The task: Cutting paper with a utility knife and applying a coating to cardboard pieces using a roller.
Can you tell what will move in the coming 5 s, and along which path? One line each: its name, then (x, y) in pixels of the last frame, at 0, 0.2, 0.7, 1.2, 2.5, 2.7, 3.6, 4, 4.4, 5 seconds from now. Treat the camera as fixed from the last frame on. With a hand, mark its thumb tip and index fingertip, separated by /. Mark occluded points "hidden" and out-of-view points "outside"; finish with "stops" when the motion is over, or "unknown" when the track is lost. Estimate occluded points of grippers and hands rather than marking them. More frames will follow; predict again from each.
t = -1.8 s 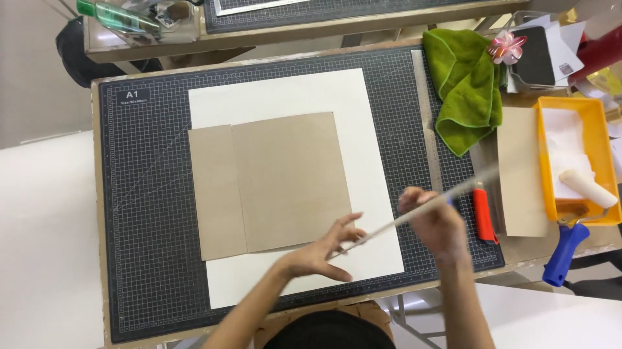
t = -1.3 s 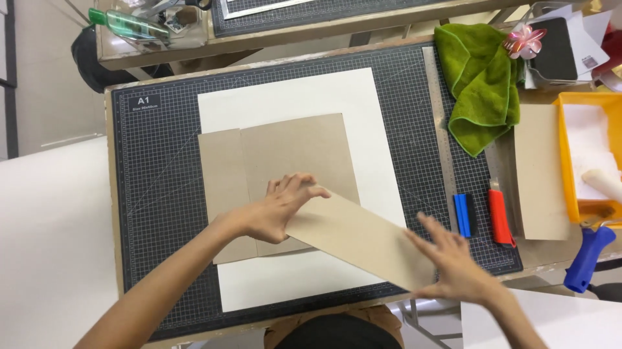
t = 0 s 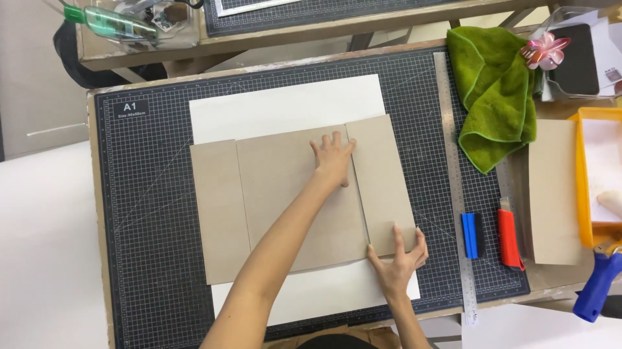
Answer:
large cardboard panel: (301, 199) (301, 199) (301, 199) (301, 199) (301, 199) (301, 199) (301, 199) (306, 197) (282, 211) (294, 205)
left hand: (345, 185)/(352, 142) (345, 186)/(352, 142) (343, 184)/(352, 142) (341, 183)/(352, 141) (341, 183)/(352, 139) (344, 183)/(352, 140) (374, 185)/(384, 140) (289, 122)/(280, 120) (256, 106)/(264, 129) (278, 99)/(290, 119)
right hand: (369, 246)/(393, 228) (369, 246)/(393, 228) (370, 248)/(394, 228) (377, 247)/(393, 230) (376, 248)/(372, 232) (380, 248)/(375, 231) (382, 251)/(375, 232) (316, 289)/(327, 272) (282, 320)/(309, 290) (342, 271)/(320, 277)

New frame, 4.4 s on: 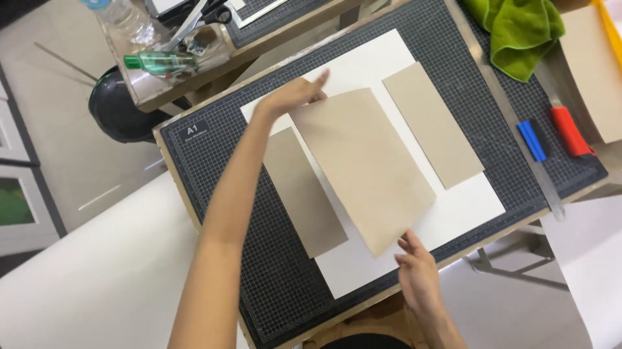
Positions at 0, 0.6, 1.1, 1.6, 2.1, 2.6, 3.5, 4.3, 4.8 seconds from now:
large cardboard panel: (364, 167) (370, 161) (384, 153) (370, 160) (369, 158) (369, 157) (366, 160) stops
left hand: (329, 72)/(325, 101) (344, 60)/(345, 85) (348, 68)/(346, 94) (350, 73)/(347, 95) (354, 74)/(349, 95) (357, 72)/(352, 93) (354, 78)/(348, 95) (353, 88)/(348, 98) (353, 113)/(348, 104)
right hand: (398, 259)/(408, 232) (432, 206)/(411, 220) (421, 200)/(405, 212) stops

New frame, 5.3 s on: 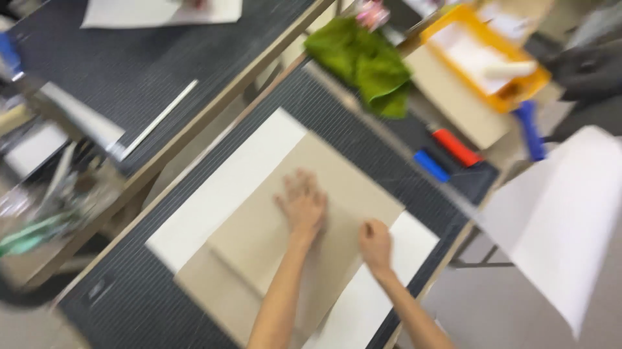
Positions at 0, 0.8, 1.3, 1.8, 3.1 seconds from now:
narrow cardboard strip: (225, 301) (225, 301) (225, 301) (225, 301) outside
left hand: (323, 193)/(311, 173) (335, 177)/(326, 152) (291, 214)/(258, 206) (346, 265)/(331, 248) outside
right hand: (362, 225)/(364, 218) (357, 208)/(371, 186) (361, 209)/(373, 188) (359, 209)/(370, 192) outside/(239, 309)

